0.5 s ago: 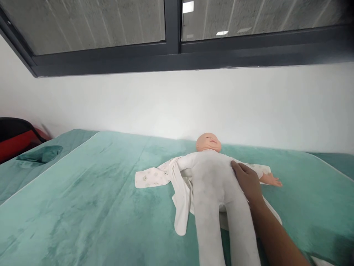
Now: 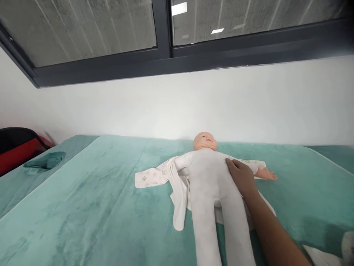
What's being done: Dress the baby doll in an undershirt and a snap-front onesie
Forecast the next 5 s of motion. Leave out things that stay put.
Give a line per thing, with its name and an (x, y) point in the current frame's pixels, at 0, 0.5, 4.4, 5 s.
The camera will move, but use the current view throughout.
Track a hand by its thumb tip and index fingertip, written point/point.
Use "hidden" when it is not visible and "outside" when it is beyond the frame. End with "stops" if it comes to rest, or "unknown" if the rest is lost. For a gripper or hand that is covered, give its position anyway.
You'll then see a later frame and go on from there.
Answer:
baby doll: (212, 180) (210, 179) (197, 180) (193, 178)
white printed baby shirt: (178, 183) (178, 183) (222, 191) (229, 185)
right hand: (227, 160)/(228, 171) (225, 159)/(226, 171) (231, 163)/(231, 162) (251, 150)/(245, 152)

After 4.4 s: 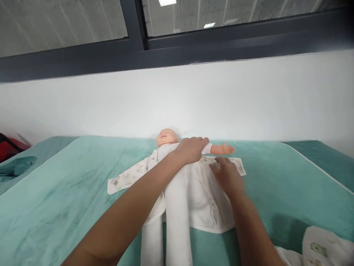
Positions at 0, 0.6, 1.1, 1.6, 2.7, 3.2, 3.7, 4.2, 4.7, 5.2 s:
baby doll: (173, 185) (170, 182) (170, 181) (172, 183) (163, 186) (163, 186) (171, 184) (171, 179) (172, 184) (172, 184)
white printed baby shirt: (202, 192) (206, 188) (199, 187) (182, 183) (165, 174) (166, 174) (166, 178) (168, 168) (169, 169) (173, 171)
left hand: (199, 154)/(204, 150) (194, 159)/(193, 155) (197, 156)/(194, 148) (178, 146)/(183, 147) (167, 172)/(158, 178) (165, 173)/(159, 180) (153, 166)/(147, 177) (160, 163)/(155, 155) (147, 165)/(142, 175) (134, 162)/(133, 166)
right hand: (210, 164)/(211, 163) (226, 152)/(222, 154) (208, 150)/(203, 152) (181, 167)/(181, 158) (177, 200)/(177, 197) (184, 204)/(188, 208) (188, 171)/(196, 185) (185, 164)/(189, 174) (200, 166)/(207, 179) (225, 167)/(233, 169)

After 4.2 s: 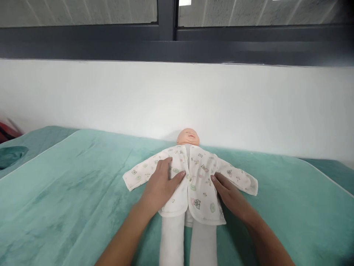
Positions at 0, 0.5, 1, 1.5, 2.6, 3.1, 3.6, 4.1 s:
white printed baby shirt: (191, 179) (193, 179) (194, 181) (199, 178) (210, 241) hidden hidden hidden
left hand: (181, 171)/(172, 161) (164, 172)/(158, 183) (147, 166)/(143, 170) (188, 177)/(190, 181) (207, 205)/(214, 199) unknown
right hand: (211, 176)/(212, 187) (225, 179)/(232, 195) (247, 181)/(254, 184) (257, 172)/(258, 171) outside/(263, 250) unknown

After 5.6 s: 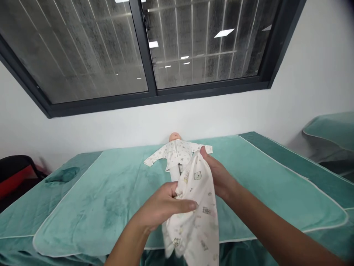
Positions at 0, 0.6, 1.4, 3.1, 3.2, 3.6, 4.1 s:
white printed baby pants: (195, 208) (182, 210) (195, 221) (193, 178) (191, 180) (188, 174) (184, 172)

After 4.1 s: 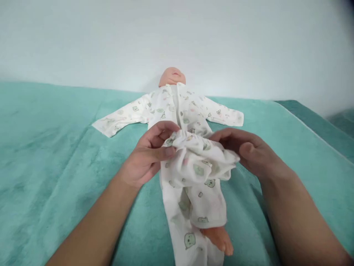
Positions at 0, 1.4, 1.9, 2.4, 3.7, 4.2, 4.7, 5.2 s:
baby doll: (180, 129) (180, 129) (180, 129) (180, 129) (180, 129) (180, 129) (180, 129) (180, 138)
white printed baby pants: (194, 185) (195, 177) (182, 194) (178, 191) (212, 255) (190, 255) (178, 236) (173, 200)
left hand: (179, 152)/(174, 131) (190, 167)/(187, 159) (175, 136)/(174, 139) (180, 150)/(184, 150) (200, 265)/(185, 220) outside/(151, 245) (146, 203)/(144, 206) (151, 140)/(146, 156)
right hand: (231, 149)/(210, 143) (197, 126)/(178, 142) (172, 190)/(170, 180) (184, 167)/(174, 159) unknown

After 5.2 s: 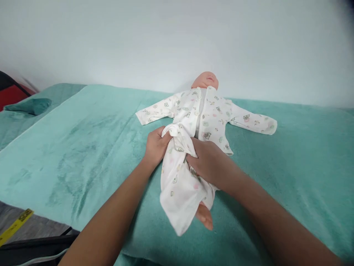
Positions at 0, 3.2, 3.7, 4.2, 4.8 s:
white printed baby pants: (183, 177) (180, 175) (181, 175) (184, 177) (184, 167)
right hand: (191, 155)/(188, 156) (190, 155)/(195, 159) (188, 156)/(189, 160) (190, 173)/(185, 168) (192, 158)/(191, 160)

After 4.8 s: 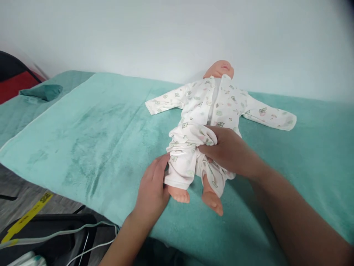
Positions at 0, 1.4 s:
white printed baby shirt: (214, 104) (245, 109)
left hand: (172, 177)/(173, 158) (155, 112)/(152, 110)

